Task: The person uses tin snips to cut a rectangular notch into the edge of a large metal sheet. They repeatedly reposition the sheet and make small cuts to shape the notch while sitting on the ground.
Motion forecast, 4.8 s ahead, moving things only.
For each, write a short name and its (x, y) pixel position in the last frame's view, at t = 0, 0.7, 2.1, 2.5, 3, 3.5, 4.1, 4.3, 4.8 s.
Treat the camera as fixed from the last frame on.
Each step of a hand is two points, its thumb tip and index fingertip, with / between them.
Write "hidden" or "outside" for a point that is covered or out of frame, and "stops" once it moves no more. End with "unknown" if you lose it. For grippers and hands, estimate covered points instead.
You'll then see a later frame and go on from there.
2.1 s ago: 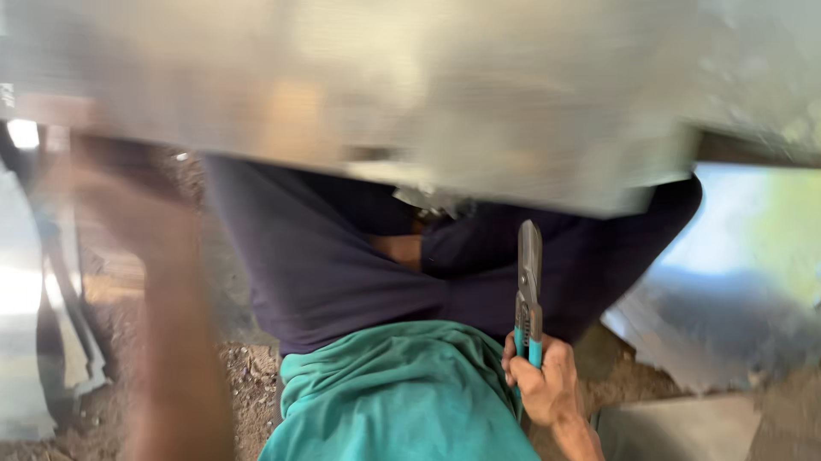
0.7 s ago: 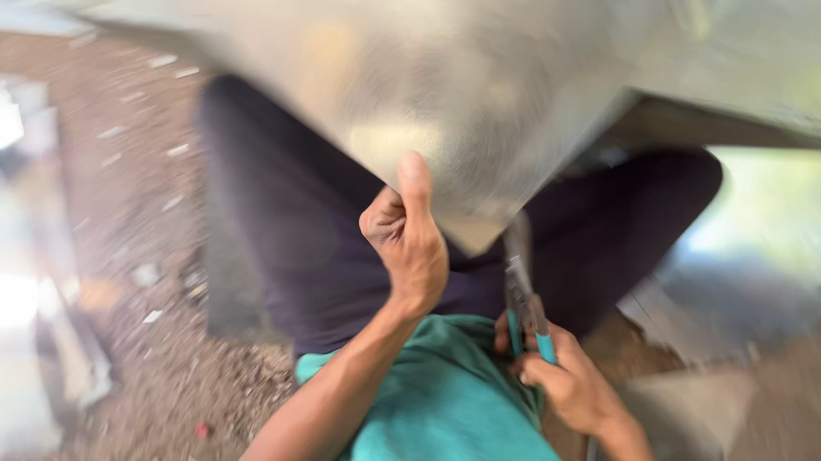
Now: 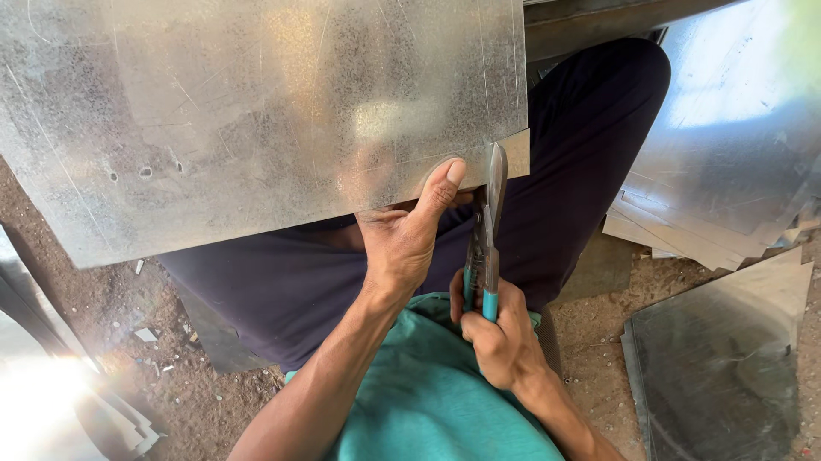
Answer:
tin snips with teal handles: (488, 243) (511, 260) (465, 267) (495, 258) (507, 246) (594, 245) (493, 210) (490, 228) (398, 273)
large galvanized metal sheet: (269, 102) (255, 131) (276, 89) (293, 91) (314, 83) outside outside outside hidden
large galvanized metal sheet: outside outside outside hidden hidden hidden outside outside (260, 43)
left hand: (450, 178)/(445, 165) (161, 195)/(179, 166) (279, 159)/(323, 212) (480, 180)/(477, 169) (495, 174)/(488, 166) (516, 171)/(486, 132) (77, 38)/outside (165, 164)/(117, 146) (270, 231)/(283, 215)
right hand: (467, 321)/(454, 304) (521, 317)/(521, 314) (475, 345)/(448, 307) (465, 330)/(450, 284) (470, 307)/(465, 298) (532, 274)/(527, 262) (498, 275)/(485, 263) (488, 286)/(478, 278) (418, 351)/(395, 302)

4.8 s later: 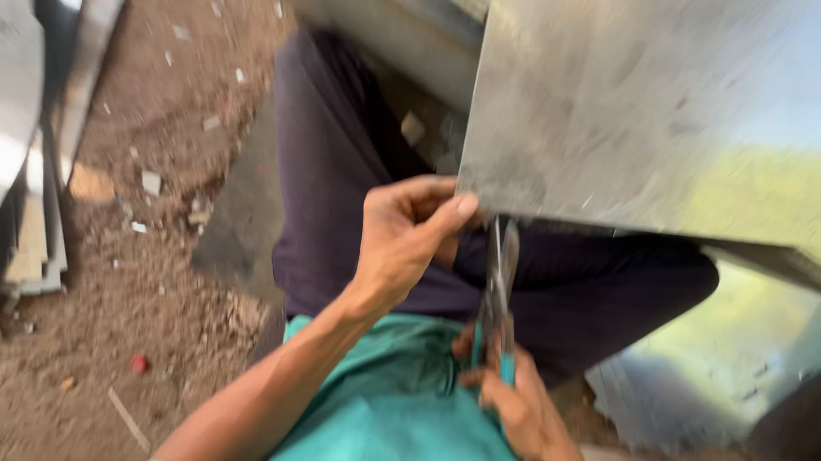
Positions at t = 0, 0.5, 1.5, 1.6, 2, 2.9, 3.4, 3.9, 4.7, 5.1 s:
tin snips with teal handles: (496, 307) (492, 271) (554, 319) (562, 309) (548, 313) (496, 309) (494, 279) (511, 313) (565, 314) (591, 360)
large galvanized metal sheet: (648, 109) (623, 117) (524, 121) (540, 125) (559, 127) (622, 147) (606, 132) (626, 135) (558, 130) (505, 91)
left hand: (458, 209)/(464, 203) (466, 199)/(470, 191) (595, 242)/(592, 239) (589, 246)/(584, 238) (598, 225)/(583, 228) (461, 210)/(466, 207) (466, 210)/(472, 205) (513, 115)/(495, 173) (598, 258)/(592, 255) (621, 265)/(609, 253)
right hand: (485, 382)/(466, 328) (476, 345)/(461, 309) (519, 371)/(506, 327) (529, 369)/(516, 329) (535, 360)/(530, 359) (482, 390)/(468, 340) (476, 358)/(464, 321) (507, 378)/(489, 344) (527, 358)/(517, 350) (559, 390)/(551, 379)

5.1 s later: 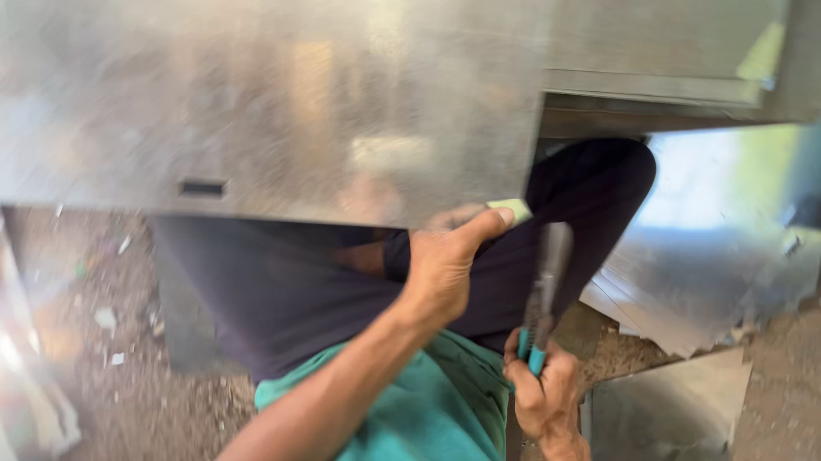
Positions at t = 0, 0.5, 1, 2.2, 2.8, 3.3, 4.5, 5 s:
tin snips with teal handles: (543, 301) (481, 293) (374, 279) (470, 270) (474, 255) (491, 275) (396, 252) (482, 291)
large galvanized metal sheet: (269, 102) (312, 86) (215, 143) (291, 106) (307, 111) (279, 110) (264, 112) (321, 100)
left hand: (507, 206)/(500, 193) (148, 180)/(135, 182) (264, 250)/(278, 235) (434, 185)/(444, 184) (438, 173)/(444, 173) (302, 207)/(294, 159) (293, 186)/(304, 187) (376, 167)/(377, 207)
right hand: (519, 347)/(511, 337) (475, 356)/(467, 353) (388, 369)/(363, 319) (443, 340)/(429, 295) (452, 317)/(448, 310) (492, 333)/(492, 328) (396, 321)/(391, 320) (470, 363)/(451, 319)

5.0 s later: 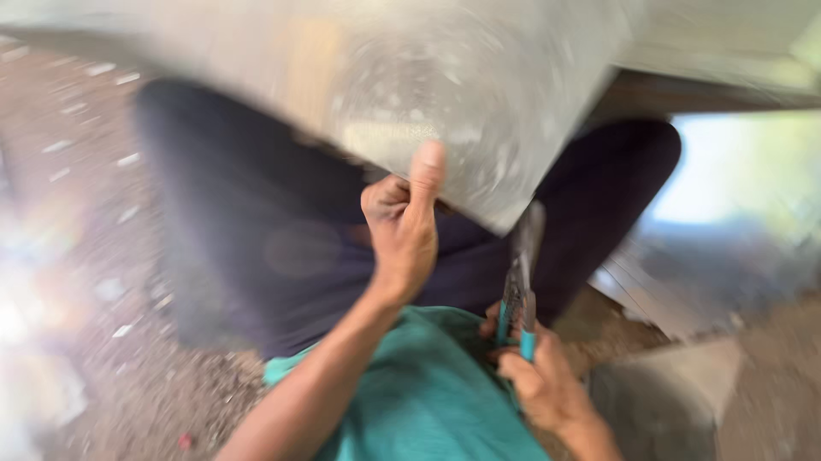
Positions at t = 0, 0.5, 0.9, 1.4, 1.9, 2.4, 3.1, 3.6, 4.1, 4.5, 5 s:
tin snips with teal handles: (520, 288) (533, 259) (531, 259) (587, 250) (528, 236) (510, 250) (423, 224) (444, 216) (510, 261) (506, 242) (504, 238)
large galvanized metal sheet: (410, 77) (443, 82) (440, 75) outside outside outside hidden hidden hidden hidden hidden
large galvanized metal sheet: (725, 32) (725, 32) (725, 32) (725, 32) (725, 32) outside outside (515, 8) (324, 66) (343, 69) (301, 42)
left hand: (436, 153)/(428, 195) (537, 189)/(533, 179) (538, 168)/(521, 157) (553, 182)/(508, 137) (342, 51)/outside (354, 139)/(357, 142) (345, 181)/(356, 170) (325, 59)/(340, 113) (491, 164)/(491, 159) (507, 170)/(503, 160) (479, 136)/(462, 133)
right hand: (505, 359)/(484, 314) (506, 321)/(494, 281) (528, 311)/(530, 302) (549, 292)/(543, 282) (524, 296)/(514, 283) (506, 306)/(493, 297) (435, 304)/(413, 267) (451, 291)/(449, 288) (483, 314)/(471, 269) (478, 305)/(468, 267) (505, 290)/(517, 279)

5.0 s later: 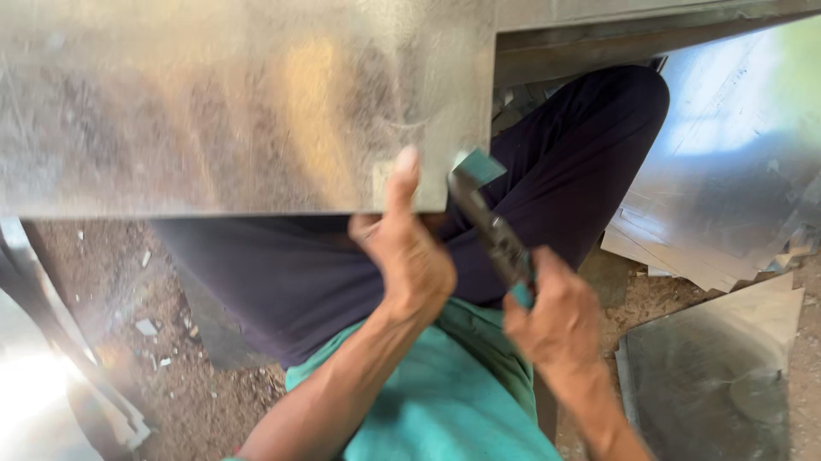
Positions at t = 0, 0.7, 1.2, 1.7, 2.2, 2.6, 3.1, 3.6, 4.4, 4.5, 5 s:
tin snips with teal handles: (499, 239) (493, 257) (403, 258) (418, 249) (498, 278) (511, 260) (509, 271) (519, 244) (528, 242) (534, 226) (533, 214)
large galvanized metal sheet: (244, 102) (355, 62) (440, 47) (430, 52) (291, 92) (300, 64) (239, 81) (324, 38) (372, 51) (379, 39) (81, 108)
left hand: (425, 160)/(415, 155) (204, 208)/(207, 203) (308, 222)/(320, 206) (233, 121)/(270, 166) (471, 188)/(474, 183) (496, 188)/(503, 175) (474, 179)/(471, 172) (484, 317)/(475, 321) (564, 410)/(533, 356) (553, 405)/(523, 349) outside
right hand: (509, 294)/(521, 279) (489, 324)/(485, 314) (411, 344)/(395, 296) (432, 324)/(429, 316) (470, 345)/(461, 295) (487, 336)/(479, 293) (509, 331)/(519, 311) (519, 299)/(518, 291) (531, 299)/(527, 293) (536, 291)/(531, 286) (536, 269)/(531, 263)

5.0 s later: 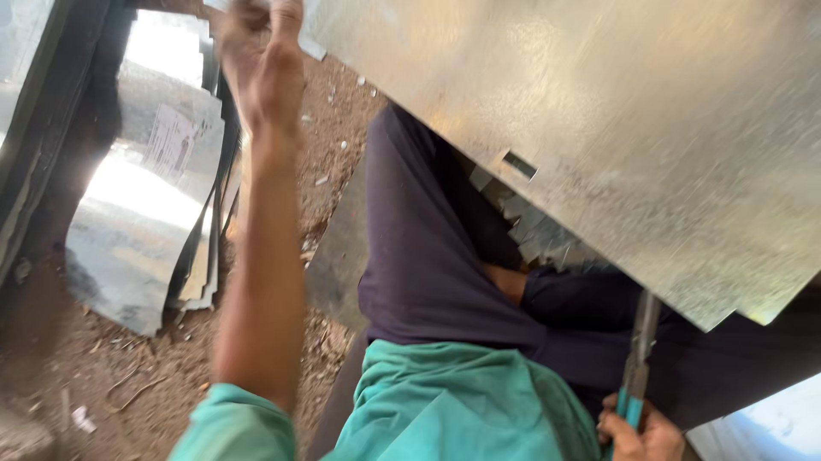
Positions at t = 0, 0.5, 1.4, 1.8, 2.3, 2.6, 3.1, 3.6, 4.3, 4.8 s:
tin snips with teal handles: (636, 365) (603, 371) (530, 298) (565, 337) (595, 351) (608, 350) (620, 382) (568, 357) (553, 296) (570, 345)
large galvanized metal sheet: (603, 109) (640, 119) (615, 150) (597, 141) (535, 154) (559, 151) (535, 131) (693, 172) (675, 169) (591, 139)
left hand: outside (459, 190)/(455, 162) (495, 205)/(495, 208) (520, 176)/(509, 220) (619, 280)/(620, 279) (636, 284)/(638, 280) (625, 283)/(606, 250) (500, 192)/(504, 192) (520, 224)/(524, 224) (534, 171)/(535, 201)
right hand: (612, 414)/(608, 406) (566, 412)/(566, 395) (512, 354)/(507, 348) (559, 395)/(547, 366) (548, 395)/(548, 356) (558, 391)/(554, 377) (583, 409)/(585, 401) (544, 409)/(539, 376) (530, 359)/(523, 345) (557, 401)/(540, 365)

